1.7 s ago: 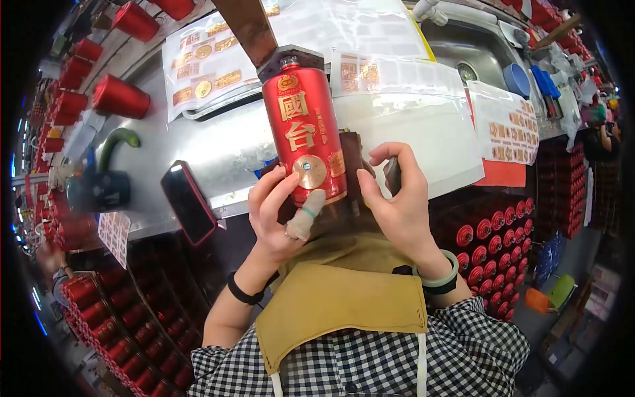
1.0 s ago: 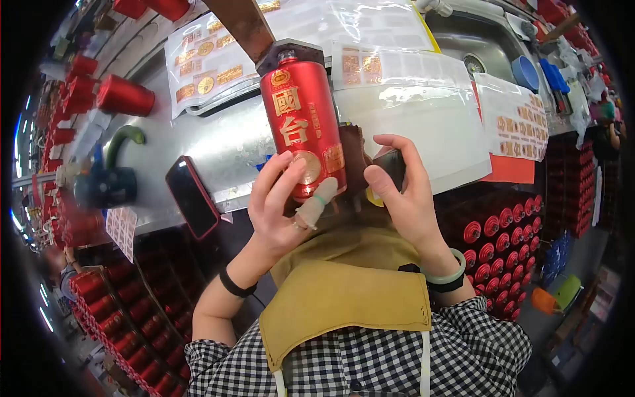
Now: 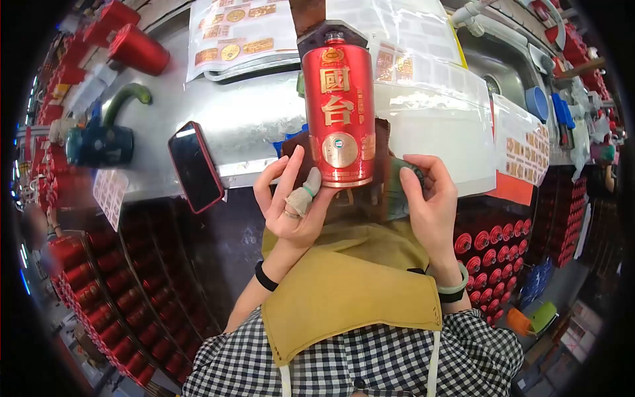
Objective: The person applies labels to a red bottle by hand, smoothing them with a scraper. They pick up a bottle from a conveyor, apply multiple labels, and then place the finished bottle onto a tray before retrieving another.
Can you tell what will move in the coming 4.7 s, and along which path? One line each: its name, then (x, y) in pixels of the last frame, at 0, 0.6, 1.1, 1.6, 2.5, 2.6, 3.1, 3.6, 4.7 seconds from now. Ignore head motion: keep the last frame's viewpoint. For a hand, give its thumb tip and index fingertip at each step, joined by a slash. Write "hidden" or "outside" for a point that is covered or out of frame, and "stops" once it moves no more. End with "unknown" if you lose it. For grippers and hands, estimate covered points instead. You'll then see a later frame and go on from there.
dark flat scraper: (401, 187) (413, 180) (427, 161) (409, 141) (364, 97) (331, 143) (364, 114) (348, 162) (362, 110)
left hand: (334, 180)/(317, 170) (335, 176)/(339, 155) (334, 180)/(328, 167) (345, 167)/(300, 115) (345, 176)/(298, 116) (356, 175)/(298, 107) (341, 174)/(301, 113) (340, 173)/(305, 115) (360, 172)/(306, 114)
right hand: (403, 172)/(404, 161) (422, 167)/(424, 155) (439, 154)/(437, 132) (358, 186)/(346, 174) (384, 107)/(376, 89) (367, 155)/(350, 143) (379, 124)/(369, 110) (367, 176)/(356, 176) (391, 126)/(381, 109)

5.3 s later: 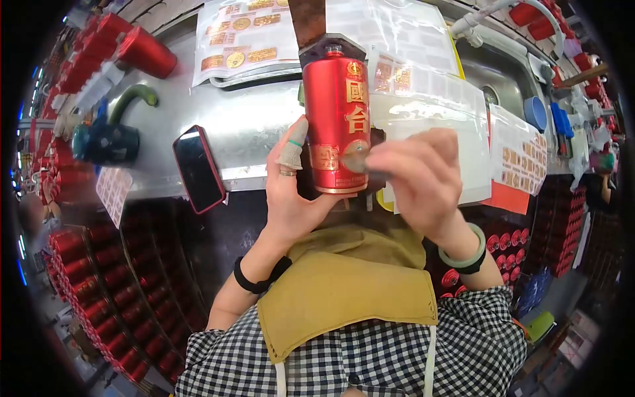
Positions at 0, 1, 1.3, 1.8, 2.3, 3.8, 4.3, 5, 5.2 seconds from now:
red bottle with gold labels: (337, 124) (336, 122) (338, 122) (337, 122) (335, 112) (328, 126) (325, 129) (332, 120) (333, 123)
dark flat scraper: (357, 161) (374, 207) (382, 200) (415, 148) hidden hidden hidden (403, 95) (384, 91)
gold square-seal label: (402, 79) (402, 79) (402, 79) (402, 79) (402, 79) (448, 88) (426, 92) (350, 109) (348, 102)
left hand: (343, 183)/(303, 124) (326, 185)/(330, 179) (334, 184)/(349, 179) (319, 186)/(333, 181) (343, 184)/(300, 128) (331, 189)/(305, 134) (337, 190)/(292, 126) (338, 186)/(305, 104) (342, 133)/(319, 82)
right hand: (390, 168)/(376, 154) (375, 197)/(384, 183) (384, 191)/(389, 178) (423, 144)/(425, 123) (333, 163)/(312, 163) (457, 87)/(467, 90) (479, 89)/(484, 87) (368, 98)/(353, 87) (363, 94)/(343, 73)

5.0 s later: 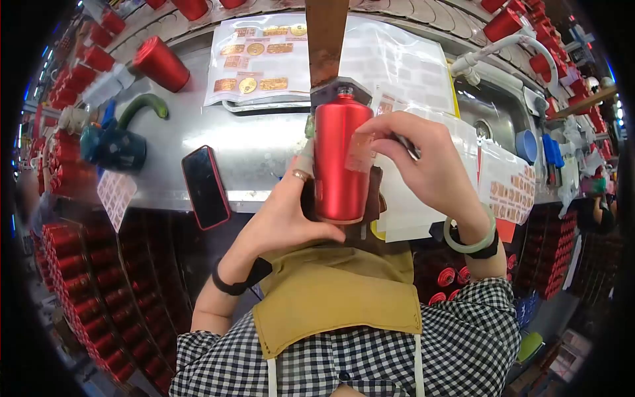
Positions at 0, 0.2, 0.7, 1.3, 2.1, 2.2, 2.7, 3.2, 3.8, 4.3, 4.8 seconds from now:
red bottle with gold labels: (342, 159) (342, 161) (343, 158) (362, 153) (367, 150) (368, 151) stops
dark flat scraper: (407, 145) (391, 138) (389, 130) (410, 123) (415, 124) (415, 125) (421, 153) (390, 196) (390, 196) (392, 196) (448, 152)
gold square-seal label: (360, 152) (358, 144) (347, 146) (368, 138) (375, 138) (376, 140) (378, 140) stops
left hand: (344, 216)/(320, 141) (350, 171)/(332, 121) (352, 163)/(332, 124) (367, 147)/(348, 113) unknown
right hand: (378, 145)/(366, 135) (372, 139)/(357, 118) (349, 128)/(366, 110) (376, 112)/(385, 100) (378, 117)/(389, 96) (380, 117)/(390, 97) (426, 143)/(416, 124) (390, 188)/(389, 167) (390, 185)/(391, 168) (389, 184)/(392, 168) (456, 140)/(452, 125)

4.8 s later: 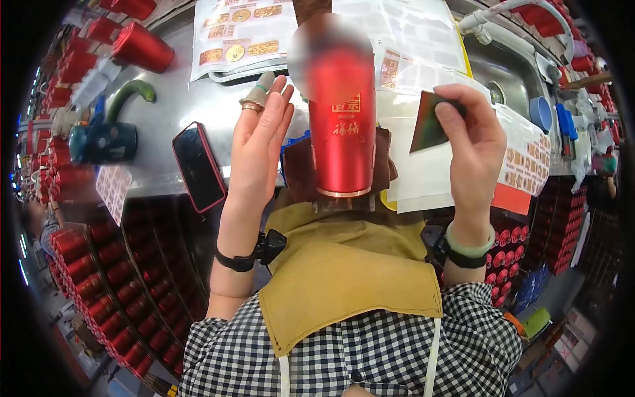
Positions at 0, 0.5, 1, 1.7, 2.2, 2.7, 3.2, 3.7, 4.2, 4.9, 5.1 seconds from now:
dark flat scraper: (431, 120) (392, 90) (393, 91) (369, 127) (371, 127) hidden hidden hidden (357, 51) (332, 137) outside
gold square-seal label: (346, 111) (344, 108) (346, 107) (343, 107) (346, 104) (342, 104) (342, 104) (342, 104) (342, 104) (342, 104) (316, 106)
left hand: (268, 96)/(274, 76) (351, 128)/(314, 79) (354, 127)/(317, 79) (310, 97)/(293, 71) (340, 88)/(320, 50) (248, 72)/(278, 57) (218, 86)/(257, 66) (210, 95)/(252, 68) (235, 105)/(274, 80) (263, 97)/(298, 95) (314, 106)/(318, 103)
right hand: (441, 105)/(435, 88) (356, 88)/(365, 91) (354, 91)/(366, 89) (373, 114)/(378, 96) (373, 113)/(380, 95) (361, 108)/(347, 89) (358, 199)/(349, 205) (323, 135)/(311, 124) (378, 57)/(367, 47) (351, 136)/(335, 131) outside

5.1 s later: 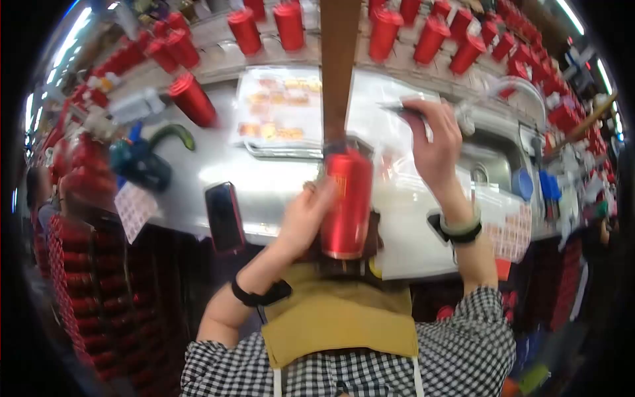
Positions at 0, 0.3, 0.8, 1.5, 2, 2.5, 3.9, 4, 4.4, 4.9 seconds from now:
red bottle with gold labels: (346, 203) (355, 228) (440, 272) outside (456, 387) (494, 358) hidden hidden hidden hidden
dark flat scraper: (402, 109) (445, 146) hidden hidden hidden hidden hidden hidden hidden hidden
plain red bottle: (164, 56) (164, 56) hidden hidden hidden hidden outside outside outside outside
plain red bottle: (184, 50) (184, 50) hidden hidden hidden hidden hidden hidden outside outside
left hand: (332, 187)/(333, 185) (364, 224)/(360, 209) (424, 313)/(448, 236) (456, 268)/(479, 252) (454, 213)/(470, 190) (454, 184)/(458, 145) outside outside outside outside
right hand: (409, 113)/(410, 105) (411, 142)/(424, 128) (482, 282)/(486, 278) outside (463, 395)/(461, 396) (501, 358)/(499, 361) outside outside outside outside

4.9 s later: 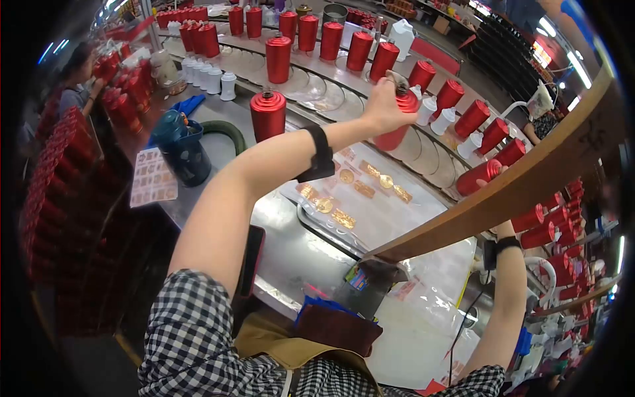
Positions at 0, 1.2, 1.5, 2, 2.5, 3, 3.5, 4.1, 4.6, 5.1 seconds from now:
dark flat scraper: hidden (405, 338) hidden hidden hidden hidden hidden (484, 242) (407, 366) (375, 356)
plain red bottle: (268, 116) (265, 129) (258, 127) (157, 171) (192, 324) (432, 389) (508, 212) (523, 316) stops
plain red bottle: (396, 120) (308, 121) stops
plain red bottle: (478, 177) (335, 323) (278, 236) (252, 197) (245, 183) (271, 218) (265, 192) (344, 328) (367, 324) (366, 321)
left hand: (416, 115)/(401, 87) (291, 99)/(271, 82) (283, 109)/(257, 90) (154, 149)/(134, 132) (181, 242)/(234, 204) (303, 234)/(260, 178) (277, 185)/(247, 159) (343, 275)/(368, 290) (388, 282)/(391, 292) (351, 247)/(342, 224)
right hand: (484, 187)/(501, 174) (361, 344)/(390, 321) (300, 260)/(311, 226) (270, 200)/(270, 170) (277, 201)/(281, 183) (403, 356)/(421, 312) (476, 190)/(494, 186) (470, 238)/(483, 225) (385, 361)/(402, 341) (347, 354)/(387, 324)

